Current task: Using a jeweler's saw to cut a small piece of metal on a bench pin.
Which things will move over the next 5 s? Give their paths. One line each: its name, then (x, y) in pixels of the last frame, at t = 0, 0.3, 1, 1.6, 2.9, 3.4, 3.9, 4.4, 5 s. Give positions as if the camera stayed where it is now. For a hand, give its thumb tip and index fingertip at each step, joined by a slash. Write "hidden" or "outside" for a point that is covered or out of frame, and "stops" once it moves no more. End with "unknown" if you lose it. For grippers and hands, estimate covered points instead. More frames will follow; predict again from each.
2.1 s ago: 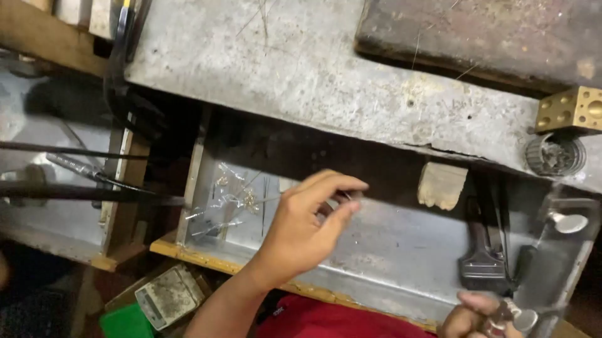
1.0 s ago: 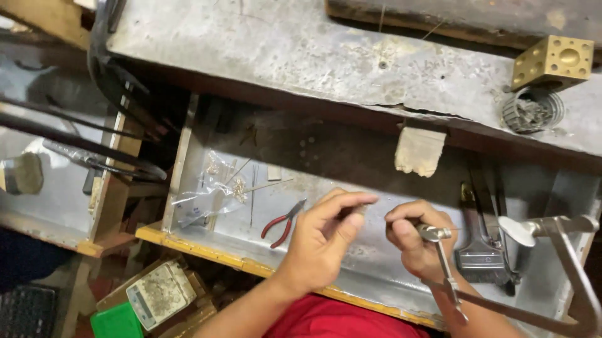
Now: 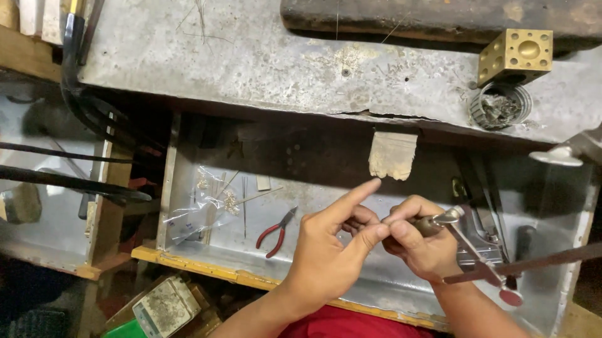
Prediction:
jeweler's saw: (508, 230) (513, 255) (515, 255) (515, 254) (449, 238) (410, 233) (453, 262) (452, 245) (461, 262)
red-handled pliers: (278, 230) (290, 214) (315, 236) (378, 226) (347, 229) hidden hidden hidden (362, 234)
small notched metal strip: (384, 222) (408, 215) (406, 215) (408, 209) (394, 179) (386, 173) (402, 170) (406, 162) (404, 158)
left hand: (387, 227)/(379, 183) (292, 216)/(293, 200) (323, 245)/(313, 233) (356, 235)/(380, 207) (358, 219)/(366, 180) (349, 213)/(362, 175) (366, 213)/(374, 170) (369, 211)/(382, 172) (370, 209)/(384, 172)
right hand: (397, 223)/(392, 227) (428, 207)/(424, 215) (429, 211)/(430, 218) (432, 211)/(433, 219) (390, 217)/(392, 220) (367, 192)/(374, 204) (422, 195)/(395, 186) (414, 187)/(408, 198) (424, 187)/(420, 190)

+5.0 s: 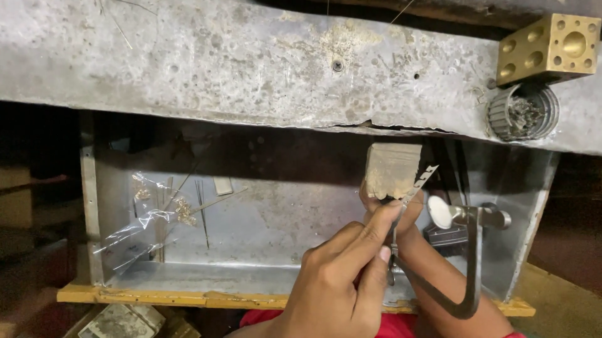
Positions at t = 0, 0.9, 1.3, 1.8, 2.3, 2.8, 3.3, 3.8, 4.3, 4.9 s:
jeweler's saw: (444, 255) (439, 259) (435, 249) (404, 249) (414, 248) (412, 246) (404, 244) (411, 242) (411, 244) (408, 239)
red-handled pliers: (362, 265) (353, 264) (349, 258) (340, 270) (333, 270) (320, 264) (318, 267) (319, 267) (321, 267) (314, 264)
small notched metal strip: (420, 183) (416, 189) (417, 187) (404, 189) (396, 190) (391, 199) (373, 201) stops
left hand: (379, 250)/(394, 201) (374, 248)/(390, 198) (370, 245)/(392, 197) (356, 248)/(367, 204) (352, 244)/(362, 200) (341, 244)/(362, 200) (342, 243)/(358, 201) (341, 242)/(358, 193) (341, 247)/(358, 194) (334, 251)/(360, 194)
right hand: (405, 179)/(400, 181) (403, 172)/(392, 169) (403, 171)/(388, 166) (345, 183)/(358, 197) (347, 181)/(359, 192) (361, 192)/(363, 200) (363, 194)/(355, 208) (362, 196)/(358, 201) (351, 185)/(357, 198) (346, 184)/(360, 198)

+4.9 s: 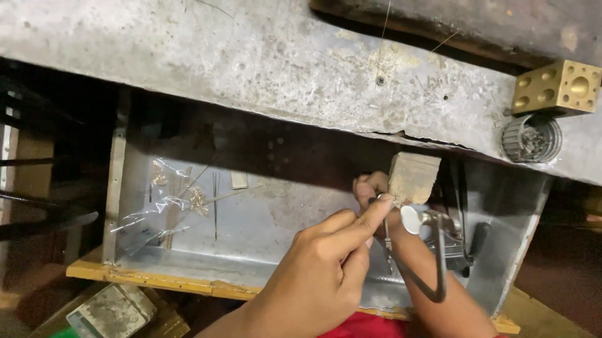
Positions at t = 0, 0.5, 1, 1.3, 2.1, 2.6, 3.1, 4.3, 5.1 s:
jeweler's saw: (417, 246) (398, 232) (415, 250) (411, 251) (400, 239) (388, 228) (411, 243) (387, 225) (401, 239)
red-handled pliers: (343, 255) (338, 252) (335, 243) (335, 244) (334, 241) stops
small notched metal strip: (399, 204) (404, 210) (407, 212) (407, 213) (409, 218) (407, 217) (399, 205) (409, 219) (409, 222)
left hand: (361, 245)/(390, 196) (353, 241)/(387, 207) (350, 238)/(391, 197) (352, 237)/(392, 198) (350, 236)/(390, 201) (348, 235)/(384, 211) (351, 236)/(389, 199) (344, 238)/(387, 212) (347, 235)/(389, 201)
right hand: (363, 190)/(374, 205) (354, 186)/(359, 199) (362, 198)/(365, 201) (363, 192)/(361, 198) (361, 189)/(368, 199) (352, 191)/(357, 196) (362, 187)/(368, 201) (351, 191)/(357, 199) (352, 187)/(365, 196)

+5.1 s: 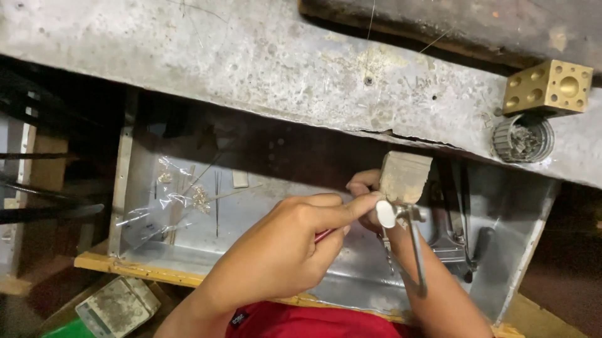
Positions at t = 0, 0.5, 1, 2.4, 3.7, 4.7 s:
jeweler's saw: (401, 239) (389, 229) (397, 235) (392, 222) (484, 273) (495, 274)
red-handled pliers: (325, 234) (325, 235) (325, 237) (328, 236) hidden (338, 223)
left hand: (339, 230)/(381, 198) (339, 231)/(374, 209) (338, 232)/(379, 205) (341, 232)/(364, 230) (348, 257)/(386, 224) (324, 238)/(331, 243)
right hand: (352, 188)/(366, 196) (351, 185)/(347, 191) (360, 193)/(365, 203) (359, 194)/(363, 204) (406, 219)/(394, 222) (452, 222)/(435, 222)

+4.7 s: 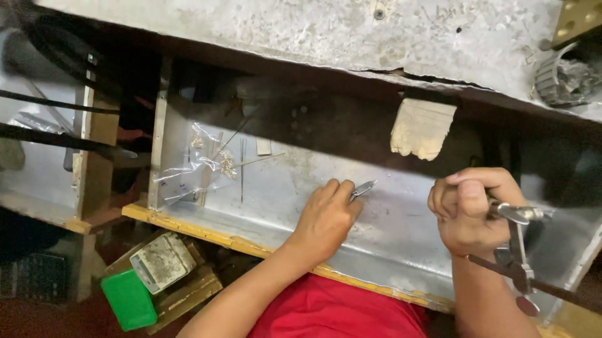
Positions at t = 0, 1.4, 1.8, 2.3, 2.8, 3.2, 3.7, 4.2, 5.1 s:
jeweler's saw: (522, 244) (518, 257) (524, 269) (528, 249) (520, 251) (530, 250) (454, 228) (466, 237) (461, 253)
red-handled pliers: (356, 192) (354, 185) (352, 188) (351, 226) (347, 238) (355, 239) (370, 219) (367, 213) hidden
small notched metal strip: hidden (378, 191) (390, 197) (394, 202) (401, 208) (407, 198) (423, 169) (421, 158) (425, 158)
left hand: (340, 207)/(346, 212) (375, 188)/(376, 193) (375, 198)/(373, 206) (348, 232)/(386, 183) (343, 241)/(398, 206) (371, 234)/(404, 198) (387, 210)/(416, 161) (383, 204)/(417, 154) (388, 205)/(420, 150)
right hand: (472, 183)/(455, 186) (403, 203)/(397, 198) (410, 204)/(402, 205) (420, 194)/(408, 200) (411, 201)/(405, 210) (420, 197)/(404, 194) (413, 173)/(424, 190) (439, 172)/(419, 154) (437, 168)/(415, 173)

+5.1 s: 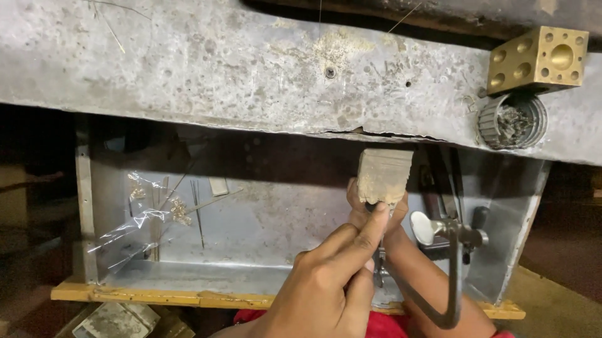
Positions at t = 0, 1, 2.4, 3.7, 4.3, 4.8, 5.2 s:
jeweler's saw: (425, 263) (427, 266) (403, 248) (406, 266) (416, 252) (413, 259) (413, 254)
red-handled pliers: hidden hidden hidden (346, 256) (356, 236) (362, 236) (362, 257)
left hand: (363, 262)/(385, 202) (365, 263)/(387, 200) (356, 257)/(390, 205) (347, 263)/(371, 204) (330, 275)/(350, 211) (342, 279)/(358, 215) (351, 268)/(374, 212)
right hand: (392, 183)/(373, 189) (397, 186)/(381, 183) (399, 176)/(366, 163) (355, 190)/(353, 185) (351, 191)/(355, 193) (377, 192)/(365, 201) (379, 189)/(360, 186)

